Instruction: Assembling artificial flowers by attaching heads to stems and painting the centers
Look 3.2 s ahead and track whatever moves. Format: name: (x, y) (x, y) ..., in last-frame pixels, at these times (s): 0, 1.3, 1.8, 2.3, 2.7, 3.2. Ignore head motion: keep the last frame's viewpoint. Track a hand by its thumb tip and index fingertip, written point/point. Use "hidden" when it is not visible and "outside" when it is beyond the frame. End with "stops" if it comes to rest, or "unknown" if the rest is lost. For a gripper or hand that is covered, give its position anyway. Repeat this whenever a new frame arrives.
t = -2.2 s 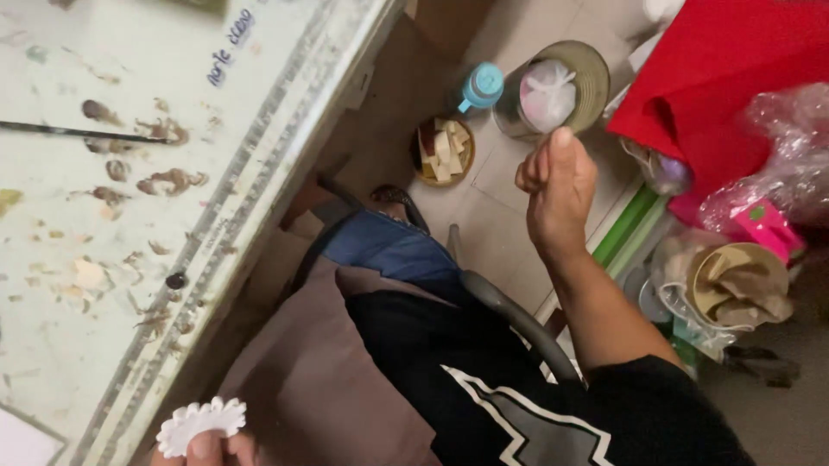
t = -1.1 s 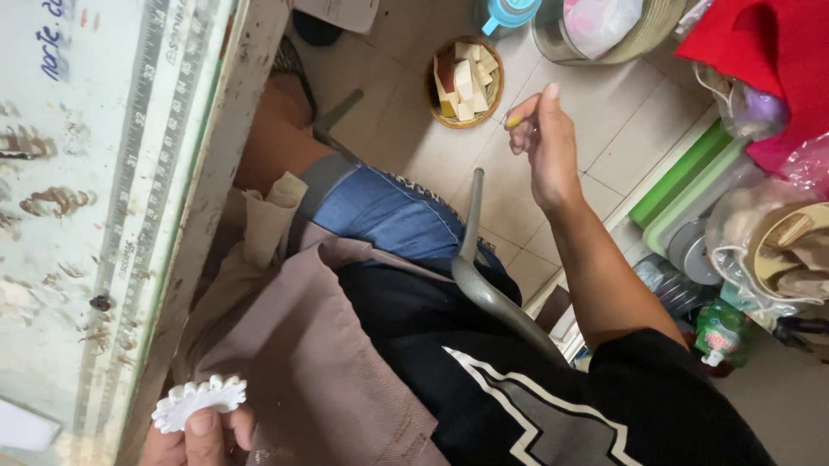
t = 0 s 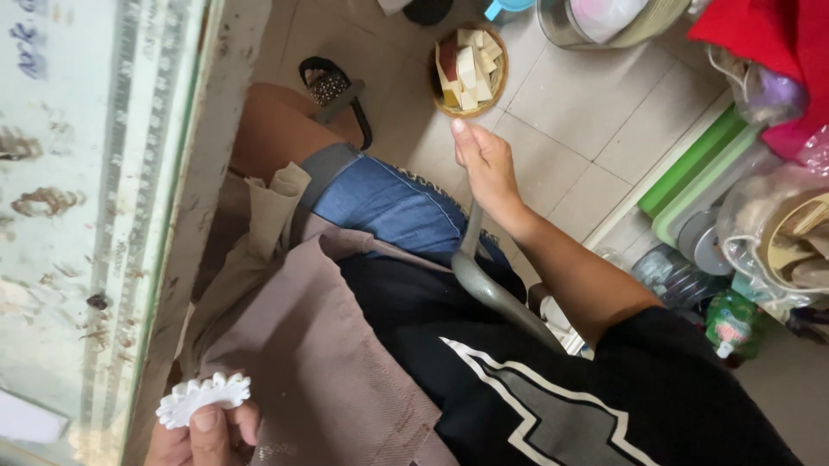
white daisy on wooden skewer: (203, 397) outside outside outside outside outside
beige cloth rag: (255, 239) (226, 364) outside outside outside outside
left hand: (201, 416)/(231, 388) outside outside outside outside outside/(58, 460)
right hand: (458, 125)/(463, 163) (304, 367)/(265, 341) outside outside outside outside

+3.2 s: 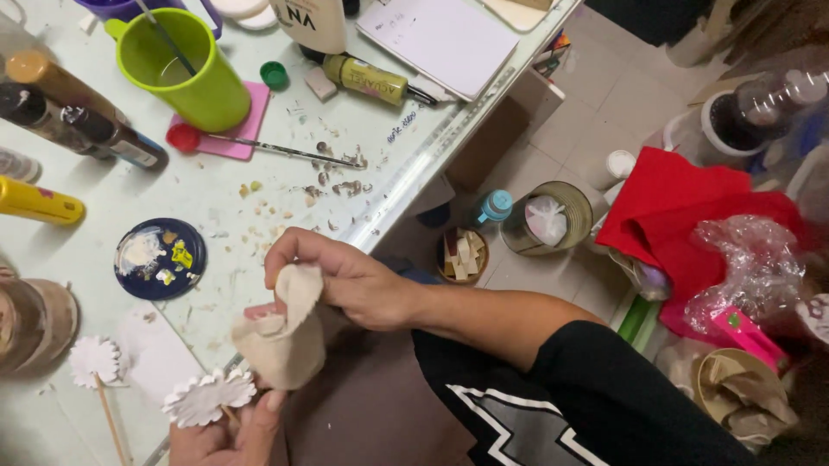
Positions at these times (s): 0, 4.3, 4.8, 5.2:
white daisy on wooden skewer: (210, 397) (147, 382) (172, 363) (184, 356)
beige cloth rag: (285, 337) (300, 330) (222, 358) (193, 356)
left hand: (275, 391)/(244, 367) (154, 401)/(163, 427) (174, 384)/(192, 406) (188, 376)/(201, 394)
right hand: (288, 284)/(274, 285) (319, 260)/(328, 276) (222, 318)/(224, 309) (181, 338)/(182, 332)

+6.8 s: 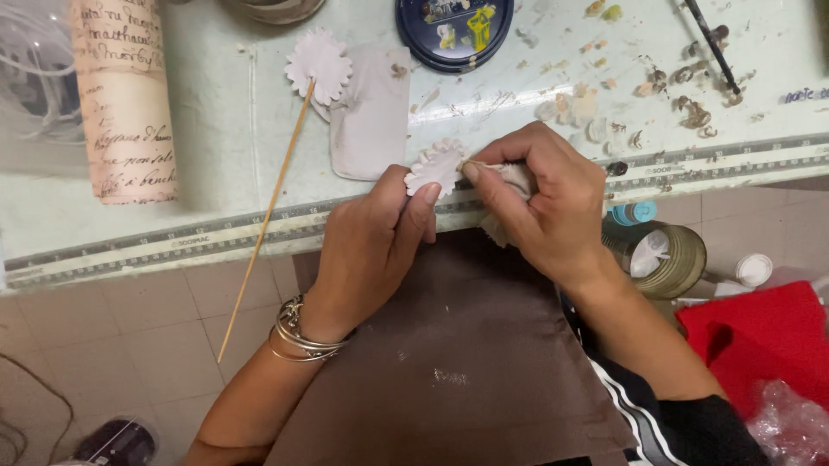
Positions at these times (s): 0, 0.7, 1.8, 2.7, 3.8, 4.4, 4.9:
white daisy on wooden skewer: (437, 168) (434, 169) (426, 182) (440, 204) (450, 240) (445, 229) (371, 211)
beige cloth rag: (508, 194) (498, 200) (530, 240) (519, 266) (541, 230) (543, 266) (767, 167)
left hand: (431, 193)/(413, 217) (432, 195)/(415, 216) (409, 223)/(421, 216) (417, 235)/(433, 231) (424, 273)/(419, 263) (409, 269)/(410, 267) (340, 265)/(351, 242)
right hand: (473, 164)/(487, 160) (472, 163)/(485, 161) (565, 177)/(555, 168) (554, 230)/(541, 232) (508, 254)/(505, 243) (580, 253)/(571, 266) (591, 168)/(668, 74)

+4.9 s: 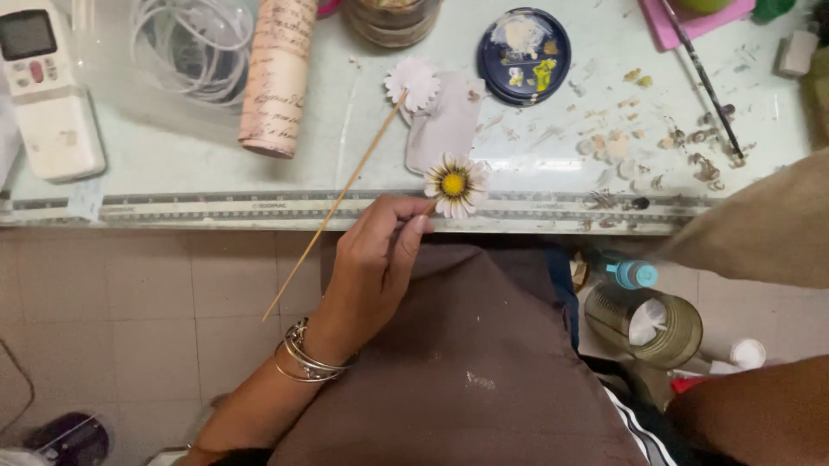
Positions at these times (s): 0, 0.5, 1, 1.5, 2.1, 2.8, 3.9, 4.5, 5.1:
white daisy on wooden skewer: (453, 185) (466, 165) (658, 29) outside (589, 36) (623, 120) (590, 92) (555, 123) (573, 149)
white daisy on wooden skewer: (412, 84) (412, 84) (412, 84) (422, 89) (414, 72) (502, 71) (514, 63) (489, 97) (488, 109)
beige cloth rag: (764, 227) (745, 154) stops
left hand: (420, 224)/(429, 210) (446, 218)/(438, 213) (416, 175)/(395, 141) (360, 159)/(353, 157) (415, 210)/(431, 200) (439, 260)/(441, 255) (414, 239)/(418, 238) (404, 254)/(409, 254) (403, 260)/(405, 257)
right hand: (609, 213)/(680, 144) (540, 216)/(549, 196) (535, 193)/(513, 185) (590, 169)/(564, 157) (481, 233)/(470, 219) (481, 247)/(474, 239) (450, 219)/(444, 215) (442, 233)/(438, 226) (469, 225)/(458, 233)

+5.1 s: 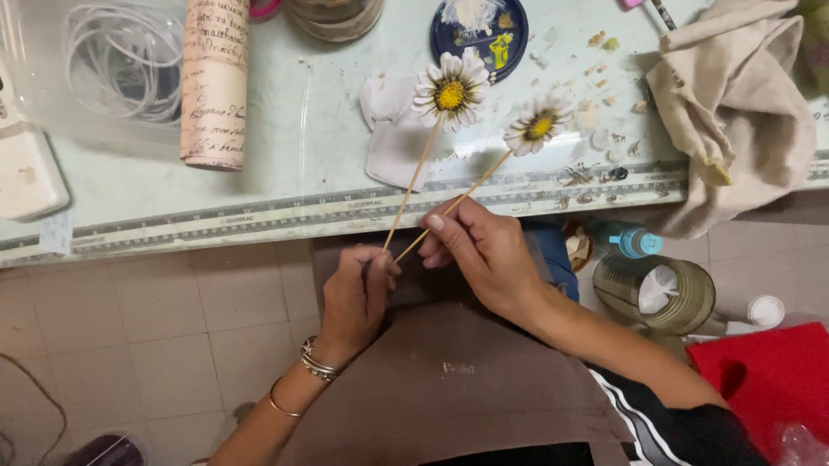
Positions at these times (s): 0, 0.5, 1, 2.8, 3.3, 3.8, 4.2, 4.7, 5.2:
white daisy on wooden skewer: (539, 126) (583, 30) (355, 182) outside stops
white daisy on wooden skewer: (449, 93) (394, 58) (364, 58) (475, 72) (475, 75) (475, 71) (462, 58) (414, 31) (422, 34)
thin black paintbrush: (663, 14) hidden hidden outside outside outside outside (586, 64) (570, 87)
left hand: (379, 259)/(382, 256) (307, 266)/(312, 261) (297, 278)/(302, 268) (368, 155)/(361, 157) (366, 162)/(358, 162) (359, 164)/(351, 166) (348, 162)/(343, 164) (313, 159)/(312, 158) (314, 162)/(311, 159)
right hand: (436, 218)/(427, 227) (493, 144)/(488, 177) (386, 82)/(391, 125) outside unknown

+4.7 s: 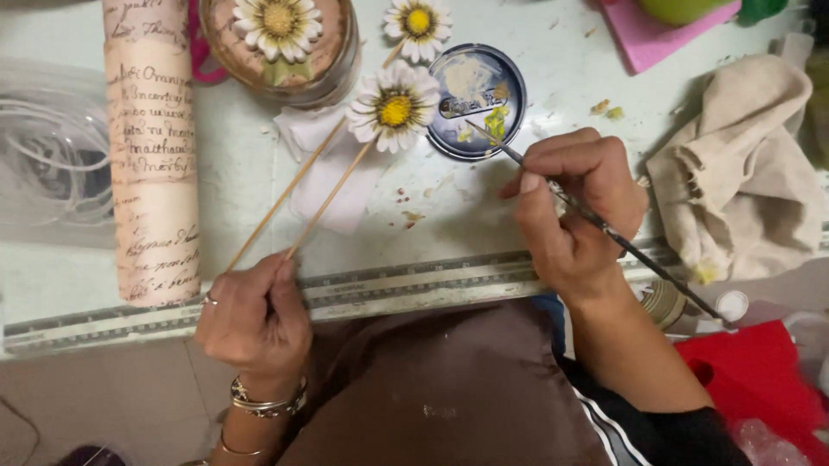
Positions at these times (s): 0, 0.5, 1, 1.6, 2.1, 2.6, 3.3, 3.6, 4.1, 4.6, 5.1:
white daisy on wooden skewer: (394, 109) (402, 112) (404, 111) (405, 110) (405, 110) (406, 111) (409, 111) (407, 111) (395, 107) (383, 153) (378, 136)
thin black paintbrush: (598, 223) (579, 225) (581, 227) (584, 238) (591, 254) (520, 277) (524, 266) (519, 282) (556, 286) (615, 336) (504, 311)
left hand: (281, 265)/(281, 256) (283, 266)/(280, 256) (284, 266)/(281, 256) (285, 267)/(281, 257) (289, 264)/(287, 262) (291, 265)/(289, 262) (293, 264)/(291, 262) (292, 265)/(291, 262) (289, 266)/(289, 266) (257, 299)/(256, 287) (260, 282)/(260, 275)
right hand: (535, 171)/(538, 168) (519, 175)/(519, 174) (518, 179)/(520, 176) (517, 187)/(518, 184) (513, 188)/(516, 196) (463, 237)/(468, 237) (460, 225)/(469, 220) (452, 239)/(456, 234) (515, 248)/(516, 229) (588, 312)/(595, 298) (467, 290)/(471, 278)

